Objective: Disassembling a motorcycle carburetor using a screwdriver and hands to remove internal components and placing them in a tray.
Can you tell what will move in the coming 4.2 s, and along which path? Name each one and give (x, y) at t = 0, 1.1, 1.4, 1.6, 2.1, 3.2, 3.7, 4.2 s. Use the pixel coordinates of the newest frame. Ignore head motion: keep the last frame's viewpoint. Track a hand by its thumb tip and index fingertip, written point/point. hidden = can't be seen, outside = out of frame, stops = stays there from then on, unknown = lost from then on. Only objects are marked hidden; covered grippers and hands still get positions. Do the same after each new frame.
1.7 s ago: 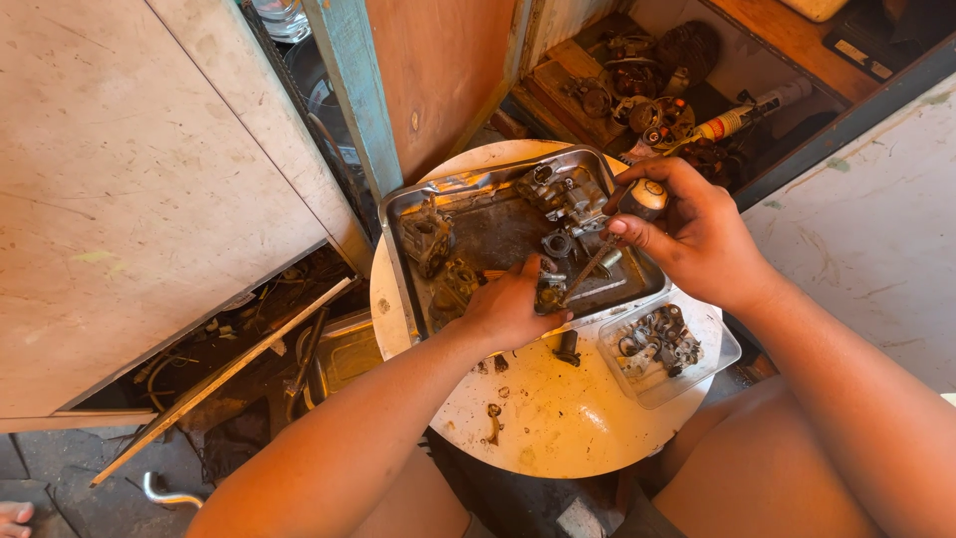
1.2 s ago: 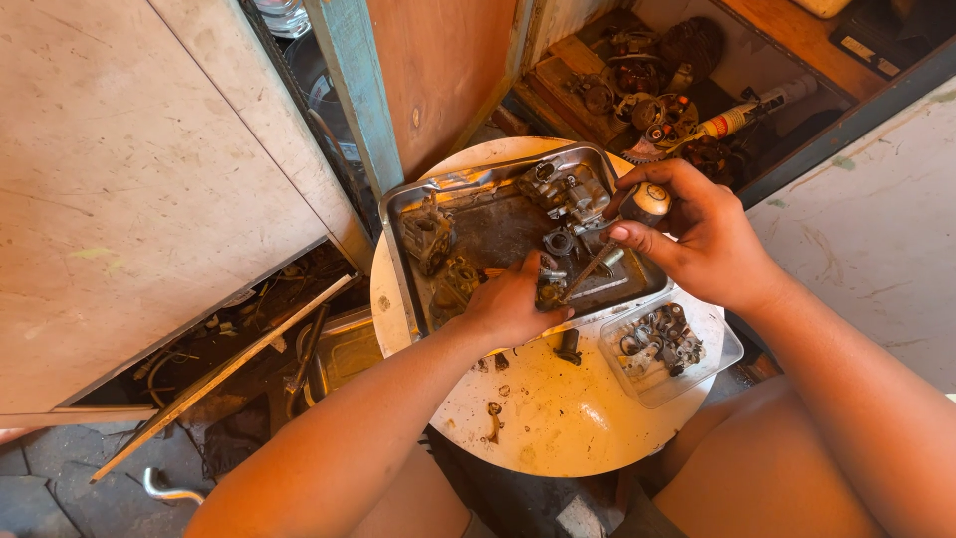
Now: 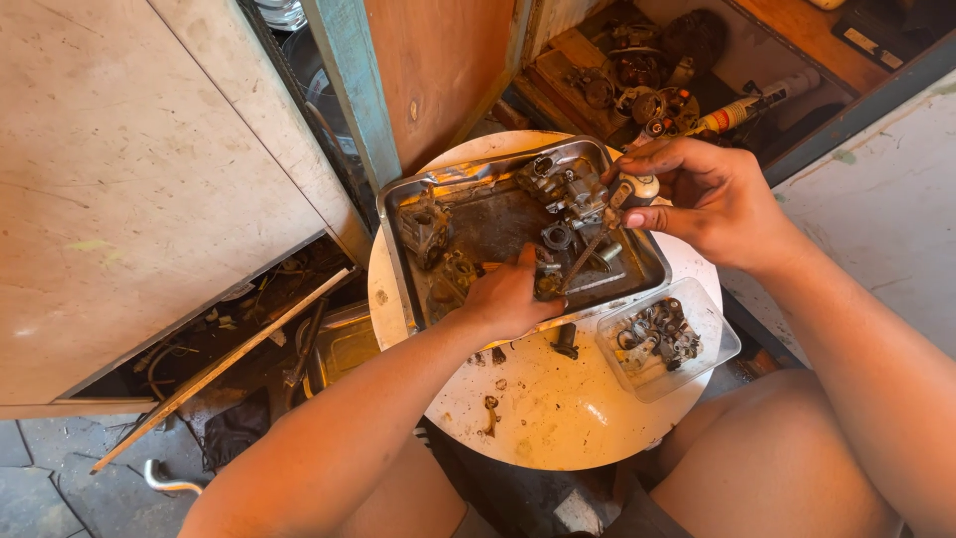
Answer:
screwdriver with black and cream handle: (608, 227) (600, 224) (600, 215) (600, 216) (605, 214) (600, 198) (582, 216) (591, 211)
right hand: (631, 225)/(627, 171) (605, 229)/(622, 173) (610, 211)/(620, 160) (616, 211)/(622, 158) (610, 201)/(616, 157) (605, 150)/(627, 140) (598, 217)/(592, 157) (587, 201)/(605, 151)

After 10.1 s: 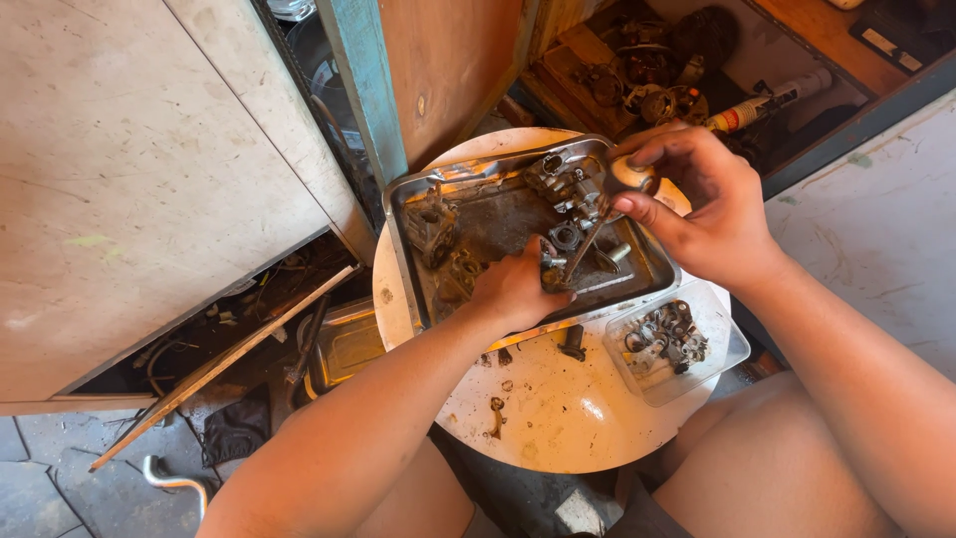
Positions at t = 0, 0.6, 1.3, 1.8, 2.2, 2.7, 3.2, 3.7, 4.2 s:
right hand: (613, 197)/(641, 164) (636, 191)/(645, 167) (609, 210)/(621, 152) (623, 189)/(639, 161) (622, 204)/(639, 173) (632, 196)/(649, 177) (632, 177)/(650, 144) (628, 177)/(624, 160) (620, 188)/(663, 148)

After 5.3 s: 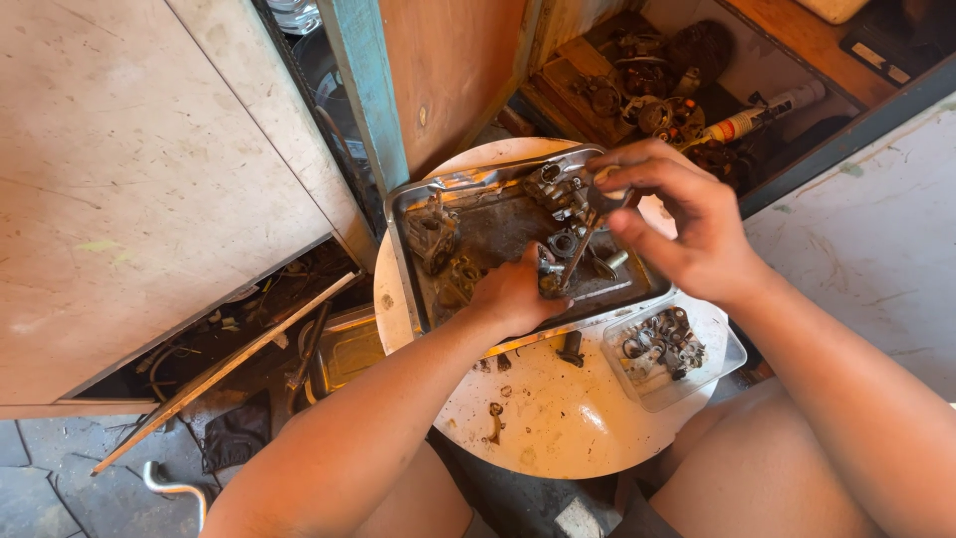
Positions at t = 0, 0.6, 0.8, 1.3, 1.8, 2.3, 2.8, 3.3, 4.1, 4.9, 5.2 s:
right hand: (603, 214)/(597, 185) (606, 180)/(620, 166) (607, 180)/(609, 161) (610, 181)/(641, 152) (621, 189)/(616, 163) (619, 197)/(602, 177) (600, 192)/(643, 157) (619, 186)/(607, 172) (609, 202)/(613, 162) (630, 192)/(634, 174) (627, 189)/(641, 149)

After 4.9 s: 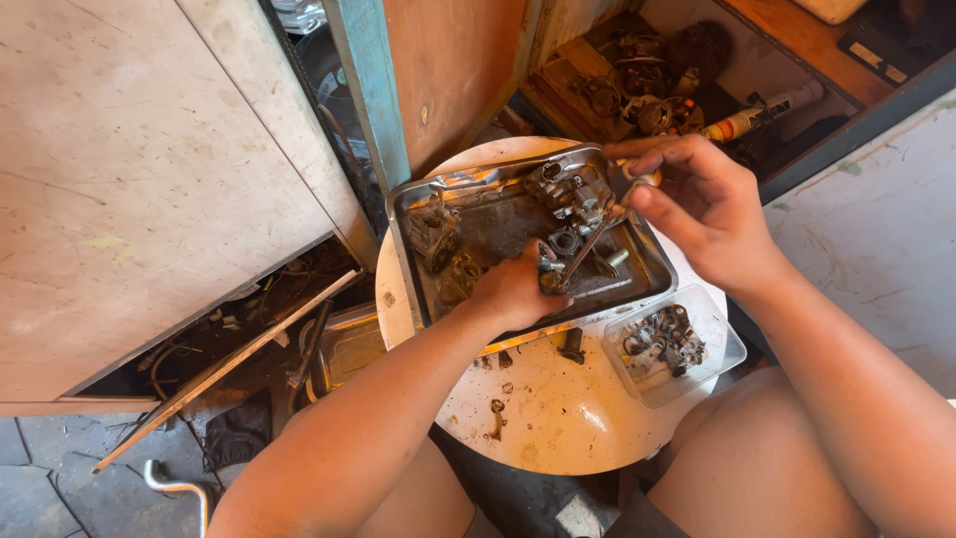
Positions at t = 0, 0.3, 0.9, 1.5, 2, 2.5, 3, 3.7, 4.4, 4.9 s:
screwdriver with black and cream handle: (606, 221) (606, 216) (603, 217) (600, 215) (578, 223) (568, 213) (544, 206) (515, 215) (528, 227) (524, 232)
small metal carburetor body: (553, 272) (552, 271) (552, 271) (550, 273) (549, 285) (540, 296) stops
left hand: (568, 300)/(546, 265) (570, 299)/(548, 264) (570, 302)/(548, 267) (570, 297)/(541, 264) (564, 316)/(530, 268) (460, 200)/(461, 181) (551, 226)/(551, 189) (530, 242)/(535, 235) (547, 253)/(542, 251) (553, 255)/(526, 256)
right hand: (632, 188)/(636, 171) (630, 185)/(643, 145) (634, 181)/(622, 159) (613, 192)/(623, 150) (587, 205)/(590, 161) (576, 191)/(575, 149) (543, 197)/(543, 145) (502, 194)/(504, 161) (508, 218)/(507, 182) (520, 210)/(494, 191)

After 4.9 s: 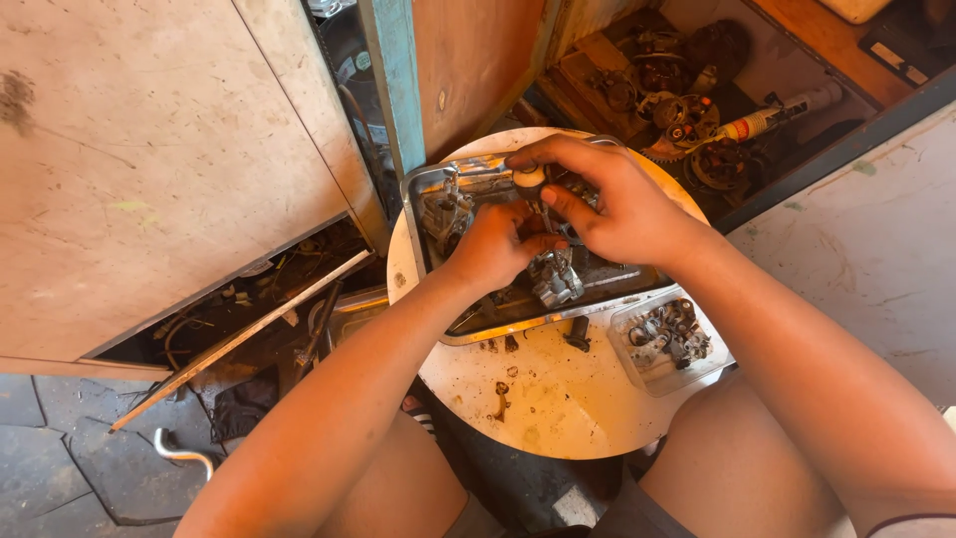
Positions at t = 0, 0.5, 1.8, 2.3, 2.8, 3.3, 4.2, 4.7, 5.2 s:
screwdriver with black and cream handle: (541, 211) (542, 210) (546, 196) (552, 196) (550, 201) (549, 206) (550, 201) (549, 205) (639, 147)
left hand: (567, 237)/(540, 237) (568, 235)/(556, 240) (578, 235)/(563, 233) (579, 239)/(562, 233) (578, 243)/(553, 239) (577, 247)/(554, 247) (570, 239)/(557, 245) (581, 253)/(563, 241) (558, 270)/(569, 254)
right hand: (539, 185)/(515, 166) (527, 185)/(506, 163) (549, 176)/(540, 139) (540, 168)/(532, 139) (538, 180)/(529, 141) (526, 193)/(537, 148) (543, 174)/(527, 142) (534, 182)/(532, 142) (654, 109)/(683, 67)

